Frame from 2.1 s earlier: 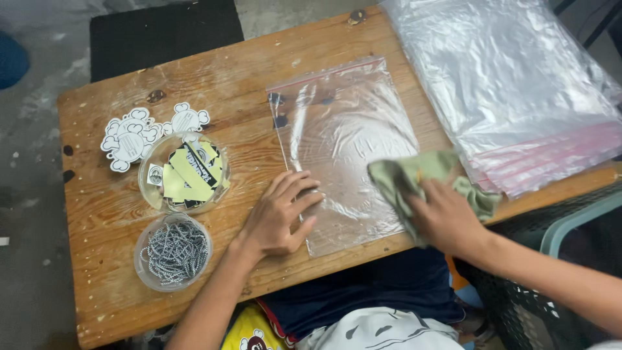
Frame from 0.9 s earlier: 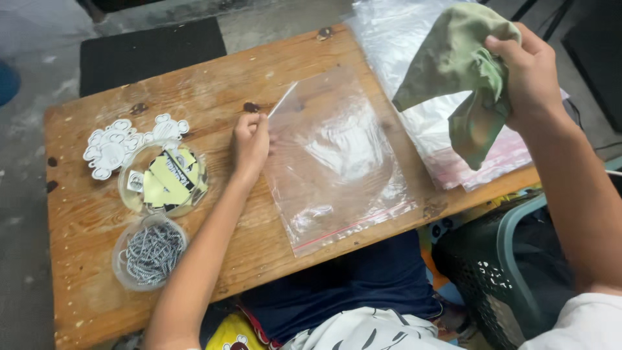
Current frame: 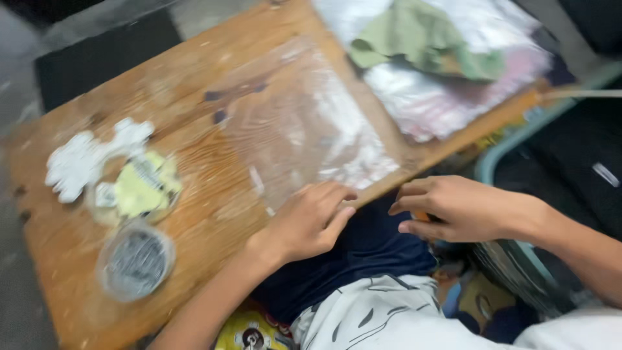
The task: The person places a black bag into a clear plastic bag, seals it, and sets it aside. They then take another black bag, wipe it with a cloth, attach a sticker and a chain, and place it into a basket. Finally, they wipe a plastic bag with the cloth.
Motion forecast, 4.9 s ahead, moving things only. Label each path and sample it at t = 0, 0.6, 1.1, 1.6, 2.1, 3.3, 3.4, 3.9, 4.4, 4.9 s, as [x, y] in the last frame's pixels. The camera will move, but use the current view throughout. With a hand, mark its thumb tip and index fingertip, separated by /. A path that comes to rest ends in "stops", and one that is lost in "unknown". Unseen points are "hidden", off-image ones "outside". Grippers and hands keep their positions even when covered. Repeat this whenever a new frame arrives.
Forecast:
clear plastic zip bag: [303, 126] [303, 126] [303, 126] [303, 126] [303, 126] [303, 125] [301, 124] [309, 125] [288, 115] [289, 125]
black pouch with skull tag: hidden [545, 246] [535, 242] [570, 207] [372, 182] [423, 186] [417, 199] [391, 200] [349, 157] [326, 182]
left hand: [351, 212]/[355, 200] [531, 220]/[517, 211] [481, 219]/[465, 215] [597, 69]/[614, 95] [363, 137]/[359, 145] [328, 212]/[320, 194] [325, 203]/[320, 198] [310, 182]/[309, 186] [336, 159]/[328, 166] [337, 210]/[302, 184]
right hand: [401, 231]/[391, 215] [597, 259]/[613, 264] [606, 236]/[596, 234] outside [425, 159]/[413, 135] [436, 197]/[424, 169] [440, 214]/[431, 188] [431, 233]/[401, 178] [364, 180]/[364, 149] [357, 169]/[366, 150]

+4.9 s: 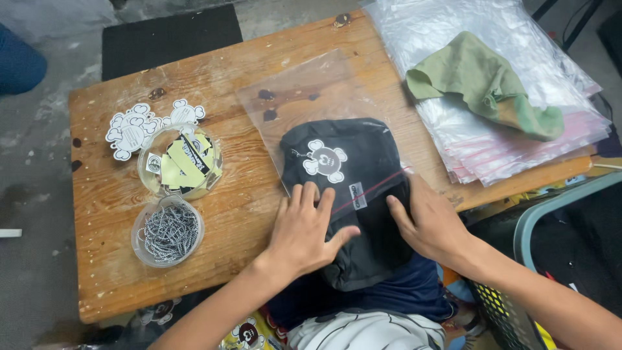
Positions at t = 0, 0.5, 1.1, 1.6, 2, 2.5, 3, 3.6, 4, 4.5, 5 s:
clear plastic zip bag: [323, 136] [326, 137] [326, 137] [334, 136] [340, 139] [333, 138] [333, 138] [333, 138] [341, 139] [339, 132] [343, 138]
black pouch with skull tag: [348, 199] [348, 189] [341, 175] [336, 133] [337, 134] [338, 132] [338, 132] [338, 132] [338, 132] [339, 129] [341, 134]
black logo sticker with yellow backing: hidden hidden hidden hidden hidden hidden hidden [250, 130] [414, 155] [356, 184] [324, 133]
left hand: [357, 231]/[327, 197] [352, 268]/[321, 208] [338, 270]/[316, 211] [311, 207]/[299, 191] [315, 215]/[319, 214] [180, 185]/[185, 183] [127, 171]/[133, 172] [206, 141]/[202, 145] [370, 230]/[357, 173] [344, 184]/[339, 192] [355, 234]/[349, 188]
right hand: [385, 194]/[396, 177] [399, 268]/[398, 166] [417, 211]/[399, 178] [413, 188]/[405, 184] [422, 207]/[412, 190] [250, 189]/[248, 178] [190, 189]/[196, 176] [251, 127]/[245, 115] [441, 170]/[442, 158] [366, 248]/[367, 194] [369, 248]/[362, 217]

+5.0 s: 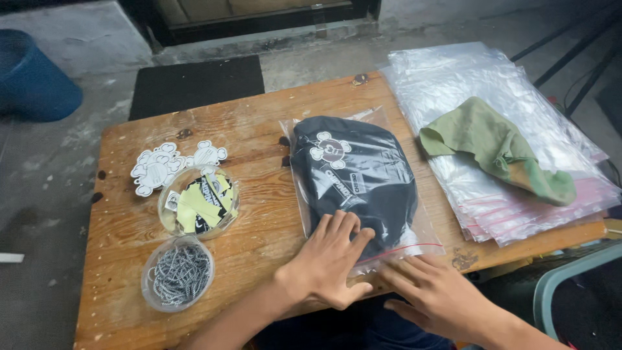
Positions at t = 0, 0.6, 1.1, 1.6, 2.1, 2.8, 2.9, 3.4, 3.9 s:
clear plastic zip bag: [357, 187] [353, 188] [350, 179] stops
left hand: [370, 289]/[365, 240] [362, 262]/[357, 244] [366, 255]/[366, 235] [364, 261]/[361, 238] [357, 258]/[363, 240] stops
right hand: [384, 304]/[377, 271] [441, 253]/[442, 253] [445, 245]/[444, 243] [440, 238]/[445, 242] [445, 240]/[444, 239] [436, 242]/[442, 244] [434, 244]/[442, 246] [434, 241]/[434, 237] [427, 244]/[426, 239]

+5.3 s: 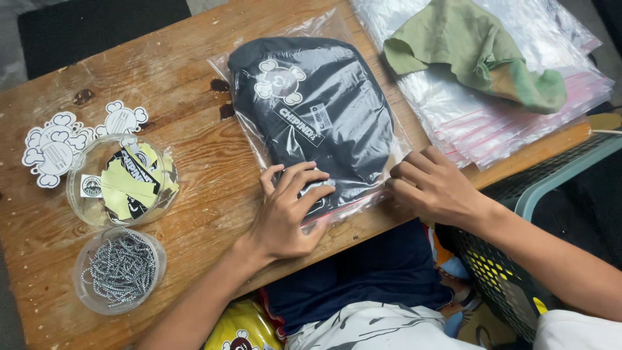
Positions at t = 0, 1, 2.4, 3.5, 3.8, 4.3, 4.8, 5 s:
left hand: [330, 216]/[331, 193] [324, 217]/[335, 189] [319, 219]/[332, 187] [317, 221]/[333, 188] [317, 222]/[336, 187] [319, 224]/[335, 186] [325, 228]/[335, 186] [326, 231]/[336, 186]
right hand: [392, 186]/[399, 187] [383, 189]/[386, 188] [361, 200]/[373, 198] [352, 205]/[362, 202] [350, 203]/[360, 201] [348, 205]/[360, 204] [340, 210]/[354, 207] [341, 212]/[354, 208]

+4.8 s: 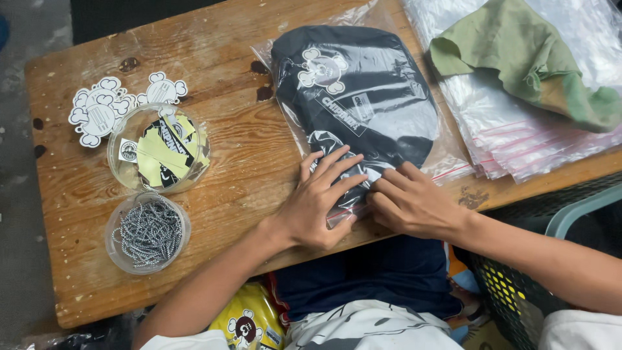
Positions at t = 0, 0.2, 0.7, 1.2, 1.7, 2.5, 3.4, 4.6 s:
clear plastic zip bag: [357, 110] [357, 109] [356, 110] [356, 109] [356, 109] [342, 134] [378, 157] [332, 173]
black pouch with skull tag: [357, 110] [357, 109] [356, 110] [356, 109] [356, 107] [341, 125] [383, 151] [333, 159]
left hand: [350, 220]/[367, 180] [352, 223]/[368, 180] [351, 222]/[368, 180] [351, 224]/[368, 181] [350, 227]/[367, 181] [360, 200]/[359, 161] [390, 187]/[401, 155] [340, 180]/[323, 127]
right hand: [369, 203]/[383, 202] [370, 206]/[382, 204] [373, 205]/[383, 201] [369, 206]/[378, 204] [361, 210]/[371, 205] [345, 82]/[358, 40] [434, 114]/[393, 106] [337, 224]/[330, 145]

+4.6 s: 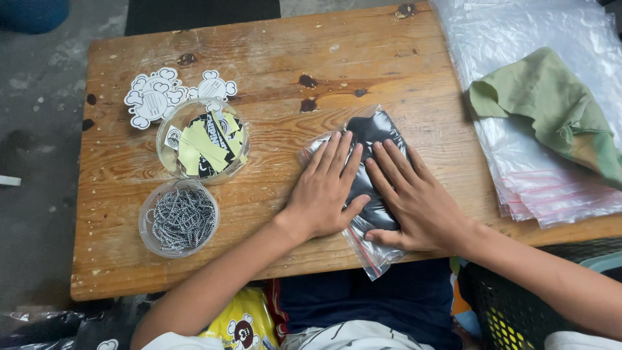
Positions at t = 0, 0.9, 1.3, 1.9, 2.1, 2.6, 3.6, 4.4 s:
clear plastic zip bag: [364, 190] [378, 201] [374, 192] [379, 195] [380, 196] [383, 198] [399, 192] [309, 304]
black pouch with skull tag: [367, 177] [382, 194] [377, 185] [382, 189] [383, 191] [386, 193] [403, 187] [319, 295]
left hand: [370, 197]/[362, 146] [373, 208]/[359, 209] [359, 201]/[359, 207] [357, 203]/[360, 205] [356, 203]/[362, 206] [355, 205]/[362, 206] [339, 168]/[311, 159] [168, 319]/[137, 323]
right hand: [362, 239]/[366, 163] [325, 138]/[327, 128] [298, 151]/[302, 150] [298, 163]/[306, 162] [302, 161]/[309, 160] [305, 168]/[311, 162] [437, 177]/[462, 156] [495, 238]/[475, 188]

